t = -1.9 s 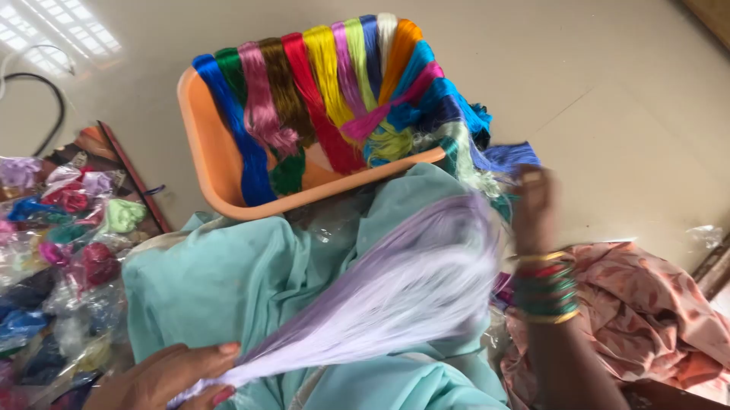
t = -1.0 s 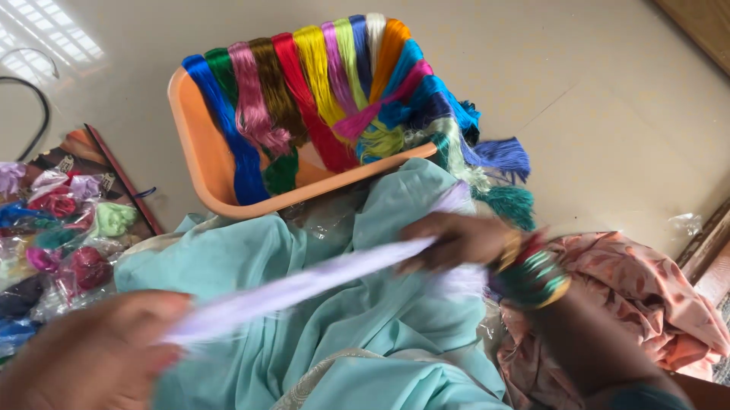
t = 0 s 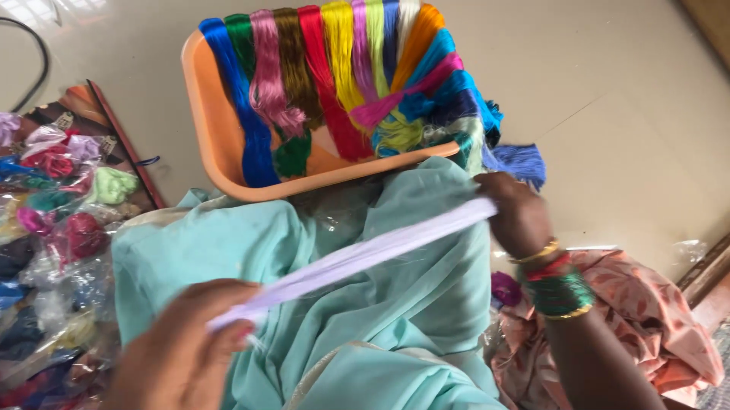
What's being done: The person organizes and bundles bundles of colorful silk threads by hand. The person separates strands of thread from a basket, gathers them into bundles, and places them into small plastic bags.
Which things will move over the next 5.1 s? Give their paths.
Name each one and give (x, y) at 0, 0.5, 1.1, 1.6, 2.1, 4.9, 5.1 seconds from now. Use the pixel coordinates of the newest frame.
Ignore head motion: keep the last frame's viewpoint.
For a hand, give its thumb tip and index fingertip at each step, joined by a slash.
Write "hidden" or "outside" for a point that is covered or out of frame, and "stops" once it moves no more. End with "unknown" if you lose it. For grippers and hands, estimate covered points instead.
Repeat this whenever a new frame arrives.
lavender silk thread bundle: (354, 260) (328, 250) (272, 261) (313, 257) (314, 265) (345, 303) (351, 262)
left hand: (229, 308)/(235, 284) (131, 307)/(155, 282) (87, 346)/(87, 311) (139, 314)/(148, 293) (122, 306)/(131, 286) (184, 263)/(190, 191) (344, 224)/(367, 168)
right hand: (488, 201)/(475, 181) (524, 220)/(513, 201) (480, 216)/(458, 195) (511, 212)/(505, 197) (502, 246)/(495, 245) (610, 216)/(593, 115) (376, 378)/(281, 178)

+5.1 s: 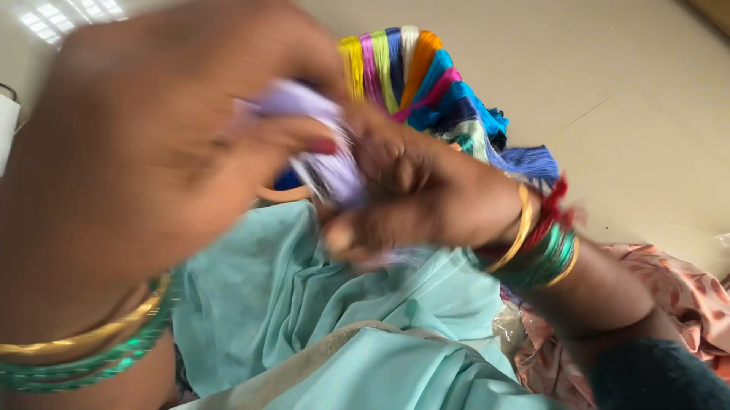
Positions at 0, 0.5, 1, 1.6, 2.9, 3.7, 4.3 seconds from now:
lavender silk thread bundle: (325, 159) (358, 243) (318, 243) (317, 243) (335, 255) (321, 275) (314, 282)
left hand: (317, 126)/(319, 73) (204, 243)/(202, 232) (254, 256)/(256, 234) (171, 269)/(173, 257) (219, 281)/(217, 240) (396, 216)/(411, 226) (364, 250)/(370, 257)
right hand: (341, 239)/(287, 125) (555, 215)/(546, 217) (344, 265)/(315, 164) (513, 204)/(505, 209) (463, 219)/(461, 219) (419, 286)/(414, 278) (404, 206)/(409, 175)

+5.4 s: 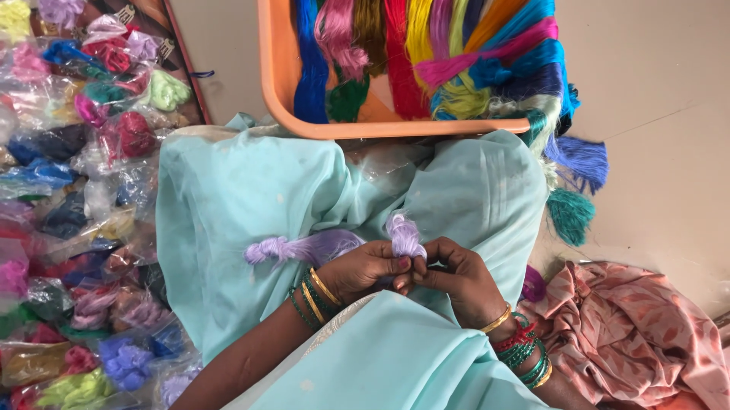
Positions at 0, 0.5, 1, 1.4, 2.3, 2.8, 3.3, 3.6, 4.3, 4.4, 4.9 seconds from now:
lavender silk thread bundle: (348, 245) (348, 247) (352, 247) (347, 246) (344, 242) (345, 243) (370, 246) (382, 245) (413, 227) (416, 229) (367, 214)
left hand: (409, 259)/(418, 271) (409, 255)/(415, 267) (413, 258)/(415, 273) (414, 292)/(412, 283) (400, 261)/(401, 251) (400, 245)/(411, 250) (394, 254)/(392, 252) (401, 259)/(406, 241) (304, 222)/(296, 216) (314, 237)/(296, 220) (287, 224)/(269, 215)
right hand: (419, 276)/(418, 262) (430, 264)/(424, 257) (446, 262)/(436, 244) (404, 281)/(389, 248) (422, 263)/(410, 247) (429, 258)/(428, 245) (476, 238)/(471, 231) (519, 245)/(517, 239) (549, 248)/(550, 240) (572, 241)/(561, 232) (409, 229)/(396, 225)

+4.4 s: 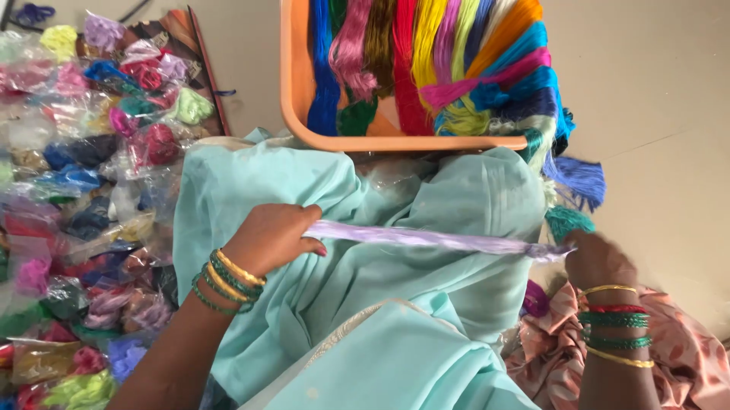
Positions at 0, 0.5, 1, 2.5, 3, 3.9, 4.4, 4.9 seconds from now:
lavender silk thread bundle: (422, 238) (375, 219) (400, 237) (396, 226) (385, 238) (392, 239) (392, 248) (408, 244)
left hand: (323, 242)/(306, 225) (299, 226)/(283, 218) (362, 278)/(407, 244) (413, 279)/(433, 260) (399, 256)/(422, 243) (387, 239)/(395, 226) (385, 237)/(388, 227) (392, 240)/(388, 230)
right hand: (577, 253)/(566, 244) (415, 234)/(403, 231) (446, 236)/(427, 222) (404, 234)/(374, 212) (428, 255)/(386, 229) (424, 248)/(418, 230) (424, 245)/(418, 232) (434, 241)/(430, 224)

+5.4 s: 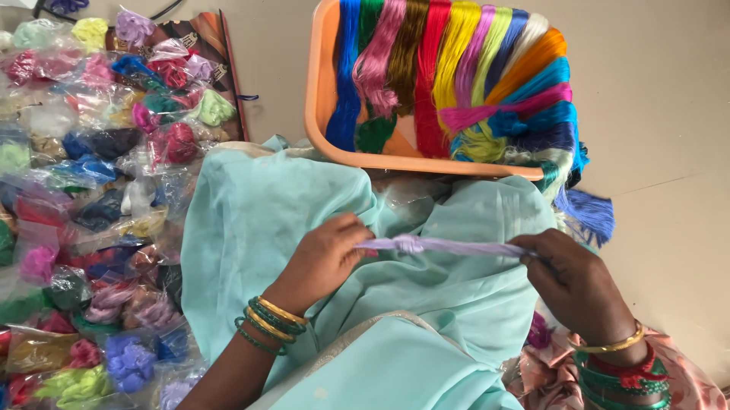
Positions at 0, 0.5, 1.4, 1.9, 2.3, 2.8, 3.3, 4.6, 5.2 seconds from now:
lavender silk thread bundle: (416, 245) (449, 257) (408, 244) (444, 262) (415, 250) (398, 260) (444, 252) (507, 253) (472, 276)
small clear plastic bag: (405, 200) (405, 200) (405, 200) (405, 200) (405, 200) (405, 200) (405, 200) (432, 233) (422, 245)
left hand: (373, 253)/(369, 229) (383, 259)/(368, 254) (353, 191)/(369, 188) (439, 283)/(439, 284) (405, 235)/(413, 229) (381, 212)/(385, 222) (436, 248)/(444, 236) (387, 226)/(371, 220) (377, 227)/(370, 214)
right hand: (529, 262)/(515, 242) (552, 275)/(544, 261) (491, 335)/(475, 321) (466, 256)/(461, 260) (430, 268)/(432, 256) (422, 289)/(419, 276) (441, 257)/(431, 225) (508, 228)/(493, 232) (478, 251)/(453, 253)

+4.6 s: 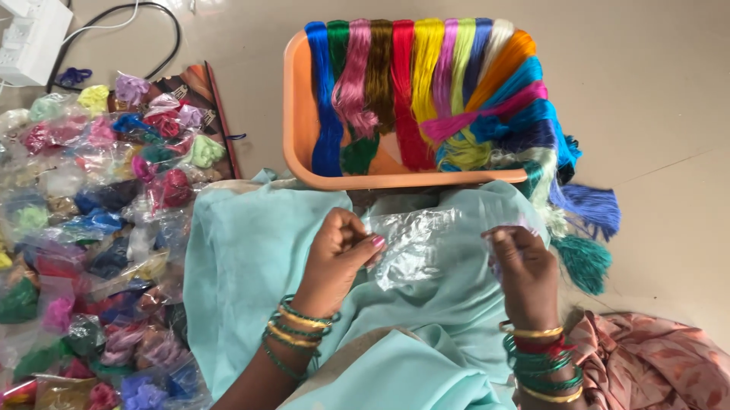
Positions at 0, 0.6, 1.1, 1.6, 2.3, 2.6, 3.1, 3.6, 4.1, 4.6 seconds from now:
lavender silk thread bundle: (502, 260) (469, 285) (460, 260) (454, 282) (466, 258) (467, 254) (426, 267) (410, 269) (398, 265) (378, 257)
small clear plastic bag: (416, 245) (413, 258) (437, 257) (436, 259) (429, 264) (425, 260) (404, 265) (399, 271) (395, 267) (378, 255)
left hand: (378, 241)/(362, 236) (372, 243)/(364, 231) (440, 279)/(423, 258) (420, 263)/(414, 274) (407, 278)/(417, 262) (418, 275)/(426, 251) (412, 276)/(417, 248) (412, 275)/(414, 242) (399, 282)/(408, 247) (393, 297)/(416, 261)
right hand: (499, 234)/(486, 239) (472, 260)/(449, 263) (430, 281)/(431, 267) (447, 281)/(446, 275) (442, 271)/(444, 269) (457, 285)/(467, 240) (440, 302)/(408, 262) (435, 282)/(423, 264) (422, 300)/(401, 271) (411, 304)/(407, 293)

